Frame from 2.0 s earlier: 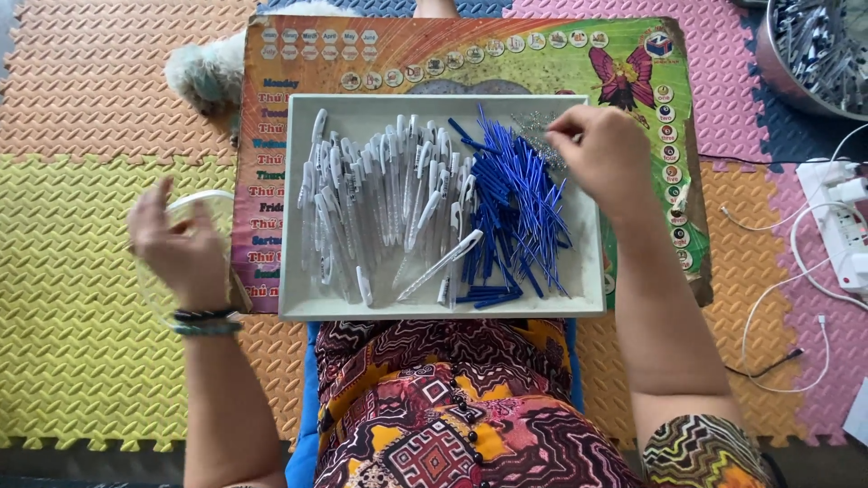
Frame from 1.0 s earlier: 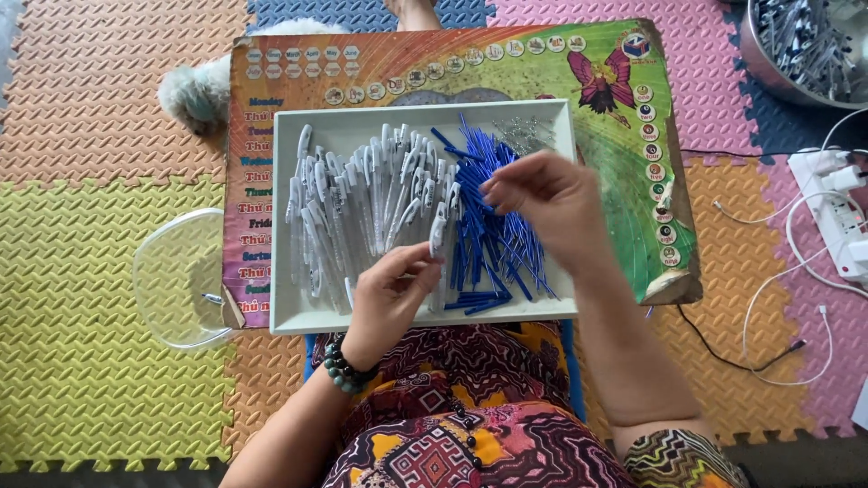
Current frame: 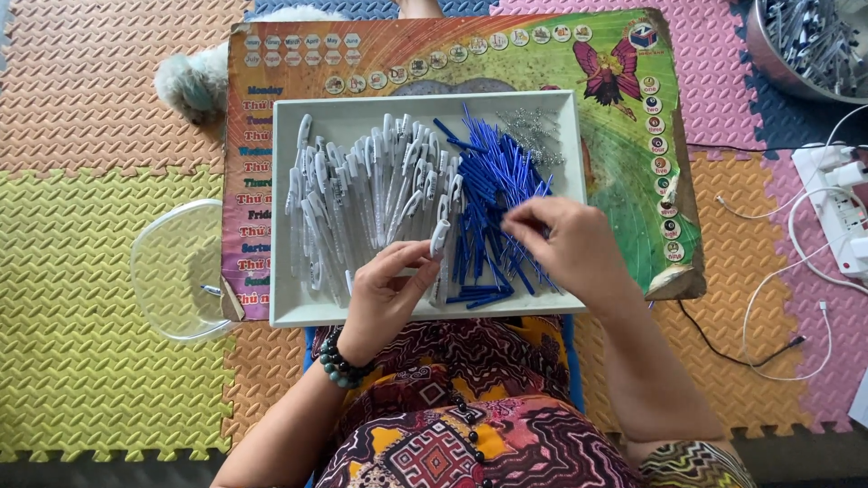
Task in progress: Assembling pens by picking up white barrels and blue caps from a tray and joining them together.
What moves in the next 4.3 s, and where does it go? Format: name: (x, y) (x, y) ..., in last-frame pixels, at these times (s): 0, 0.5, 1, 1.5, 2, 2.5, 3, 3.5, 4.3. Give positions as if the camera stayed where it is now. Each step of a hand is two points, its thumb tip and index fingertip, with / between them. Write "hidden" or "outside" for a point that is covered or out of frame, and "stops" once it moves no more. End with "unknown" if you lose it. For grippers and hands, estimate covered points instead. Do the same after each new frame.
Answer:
white and clear pen barrel: (434, 255) (443, 260) (451, 270) (437, 265) (422, 254) (437, 254) (447, 254) (448, 256) (449, 270)
thin blue ink refill: hidden (548, 182) (507, 201) hidden hidden hidden hidden hidden hidden
short blue pen cap: hidden hidden hidden hidden hidden (481, 187) (485, 191) (488, 197) (483, 205)
left hand: (435, 263)/(438, 239) (444, 271)/(448, 248) (450, 278)/(458, 255) (436, 274)/(440, 251) (425, 267)/(426, 243) (439, 265)/(441, 243) (448, 266)/(451, 242) (449, 280)/(454, 248) (452, 286)/(462, 258)
right hand: (506, 227)/(506, 224) (545, 187)/(565, 153) (529, 178)/(555, 147) (493, 186)/(495, 183) (467, 201)/(471, 184) (485, 191)/(479, 162) (495, 186)/(493, 160) (496, 199)/(497, 169) (486, 202)/(484, 178)

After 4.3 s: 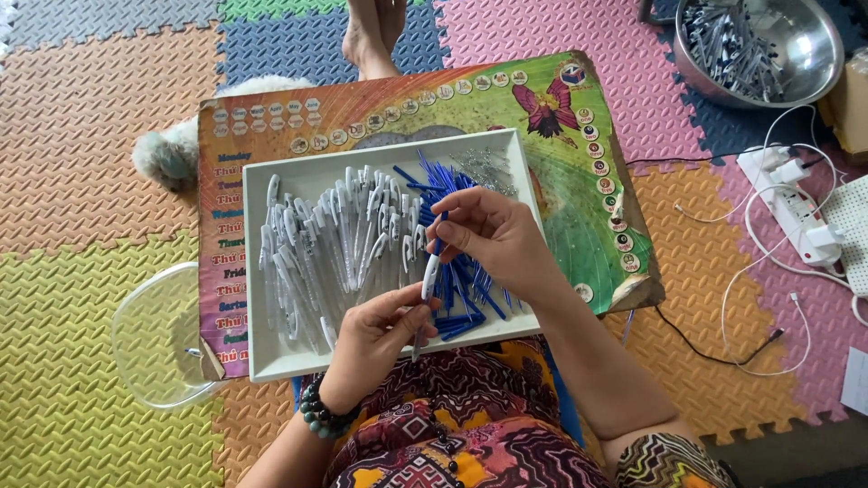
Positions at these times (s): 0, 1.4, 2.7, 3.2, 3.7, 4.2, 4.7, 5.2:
white and clear pen barrel: (425, 301) (414, 298) (412, 302) (413, 298) (373, 288) (113, 299) (132, 312) (169, 351)
short blue pen cap: (439, 237) (434, 239) (435, 250) (431, 246) (369, 230) (89, 266) (100, 269) hidden
left hand: (424, 316)/(431, 288) (417, 304)/(425, 279) (413, 306)/(427, 288) (414, 304)/(421, 283) (377, 292)/(378, 263) (130, 318)/(98, 296) (138, 315)/(98, 301) (371, 275)/(355, 258)
right hand: (441, 234)/(437, 212) (436, 231)/(430, 220) (440, 245)/(430, 248) (436, 242)/(431, 245) (462, 231)/(463, 220) (500, 216)/(499, 200) (457, 274)/(470, 269) (518, 207)/(523, 202)

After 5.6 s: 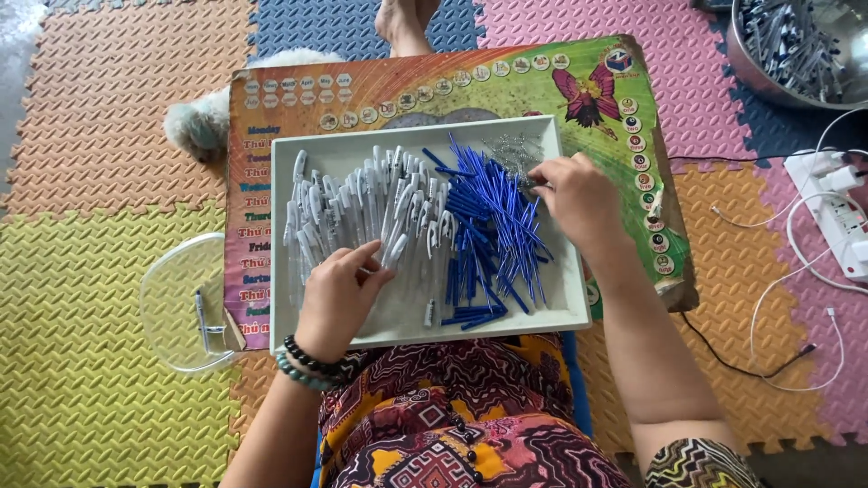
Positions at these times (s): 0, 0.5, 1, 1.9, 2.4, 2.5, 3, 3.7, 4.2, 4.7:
white and clear pen barrel: (387, 264) (395, 262) (414, 256) (426, 256) (436, 265) (442, 267) (446, 271) (434, 260) (440, 262) (440, 267)
left hand: (389, 273)/(379, 245) (404, 283)/(396, 240) (428, 282)/(424, 255) (431, 292)/(420, 249) (434, 297)/(433, 259) (437, 298)/(437, 261) (438, 299)/(442, 265) (428, 294)/(425, 247) (427, 302)/(431, 256) (428, 301)/(433, 257)
right hand: (539, 192)/(537, 180) (531, 189)/(538, 184) (546, 182)/(550, 178) (537, 197)/(534, 190) (459, 218)/(454, 207) (465, 219)/(456, 217) (466, 222)/(460, 230) (503, 212)/(511, 204) (463, 215)/(461, 217) (456, 230)/(454, 232)

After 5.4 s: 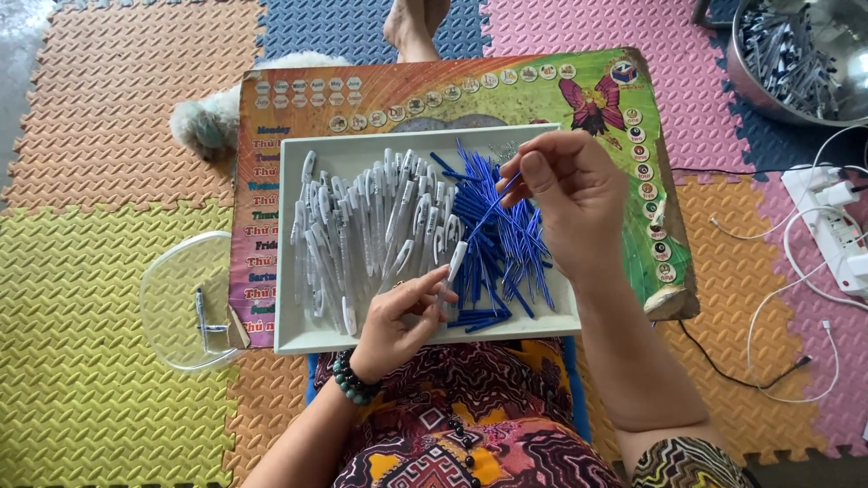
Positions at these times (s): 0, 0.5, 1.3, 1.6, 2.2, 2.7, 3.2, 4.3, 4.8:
white and clear pen barrel: (450, 275) (440, 271) (426, 262) (436, 269) (444, 277) (446, 275) (445, 272) (444, 274) (231, 227)
thin blue ink refill: (494, 205) (437, 282) (428, 274) (436, 283) hidden hidden hidden hidden hidden
short blue pen cap: hidden hidden hidden (489, 210) (466, 211) (466, 218) (460, 225) (459, 234) (210, 188)
left hand: (436, 306)/(446, 264) (432, 302)/(434, 259) (420, 296)/(419, 251) (430, 303)/(432, 258) (433, 307)/(442, 263) (434, 306)/(445, 266) (431, 303)/(442, 264) (431, 307)/(443, 269) (245, 276)/(243, 246)
right hand: (531, 154)/(527, 152) (474, 223)/(462, 208) (480, 240)/(481, 229) (486, 223)/(482, 213) (470, 221)/(470, 177) (472, 209)/(468, 189) (467, 214)/(460, 206) (464, 228)/(460, 229) (540, 177)/(545, 168)

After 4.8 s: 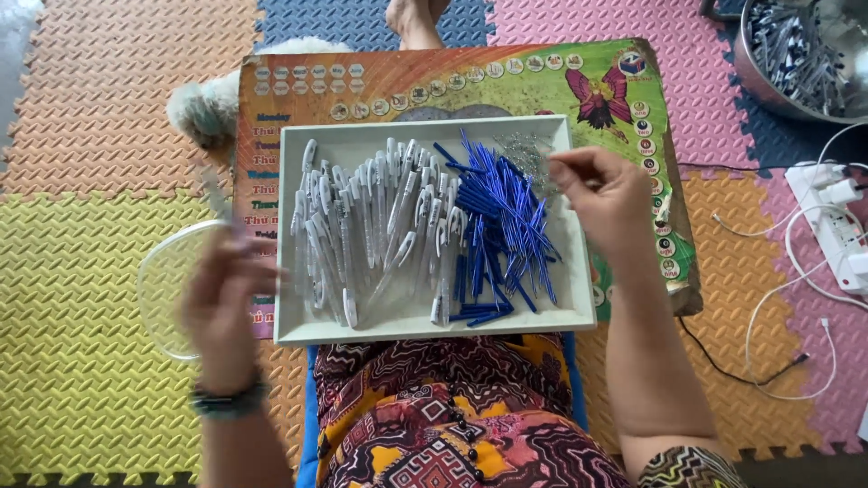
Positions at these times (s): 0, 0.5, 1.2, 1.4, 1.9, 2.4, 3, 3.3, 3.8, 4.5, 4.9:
white and clear pen barrel: (228, 217) (218, 257) (204, 315) stops
white and clear pen barrel: (393, 268) (393, 268) (439, 272) (440, 267) (441, 270) (433, 265) (440, 272) (442, 273) (438, 272) (437, 260) (436, 261)
thin blue ink refill: hidden hidden hidden hidden hidden hidden (496, 201) (487, 207) (445, 253) (436, 270) (435, 271)
left hand: (242, 267)/(241, 237) (178, 268)/(157, 251) (439, 296)/(437, 273) (442, 290)/(438, 269) (442, 289)/(439, 267) (437, 288)/(431, 267) (441, 292)/(435, 271) (443, 293)/(437, 271) (441, 295)/(434, 273) (435, 292)/(431, 267) (430, 290)/(430, 263)
right hand: (546, 170)/(551, 161) (557, 211)/(557, 210) (516, 209)/(522, 194) (479, 228)/(484, 212) (465, 241)/(461, 235) (487, 241)/(479, 210) (518, 176)/(534, 152) (503, 180)/(516, 155) (499, 209)/(499, 204) (475, 206)/(475, 199) (463, 214)/(463, 207)

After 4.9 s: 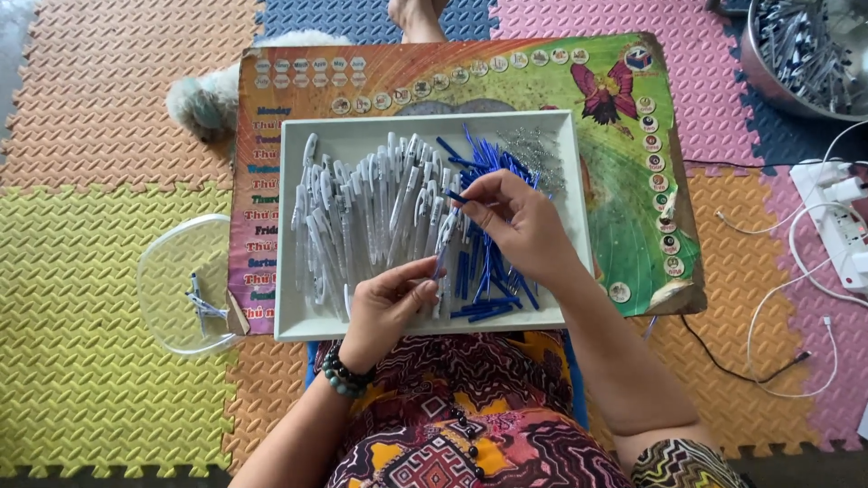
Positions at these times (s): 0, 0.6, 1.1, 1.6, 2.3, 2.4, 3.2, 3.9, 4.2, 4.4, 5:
white and clear pen barrel: (439, 255) (436, 257) (438, 270) (439, 276) (440, 272) (441, 271) (442, 266) (165, 239) (172, 272) hidden hidden
short blue pen cap: (458, 198) (474, 191) (471, 206) (464, 219) (463, 226) (463, 226) (458, 228) (140, 193) hidden hidden hidden
left hand: (433, 284)/(433, 257) (432, 284)/(430, 257) (438, 291)/(435, 266) (441, 291)/(438, 267) (441, 290)/(438, 268) (441, 290)/(438, 268) (436, 287)/(437, 265) (184, 259)/(164, 243) (176, 285)/(143, 280) (215, 241)/(199, 236) (446, 279)/(426, 267)
right hand: (467, 207)/(467, 201) (483, 197)/(471, 189) (468, 213)/(468, 175) (464, 223)/(467, 188) (472, 214)/(470, 204) (474, 213)/(469, 205) (466, 225)/(459, 227) (570, 185)/(566, 176) (561, 192)/(555, 182) (555, 190)/(558, 187) (551, 179)/(561, 186)

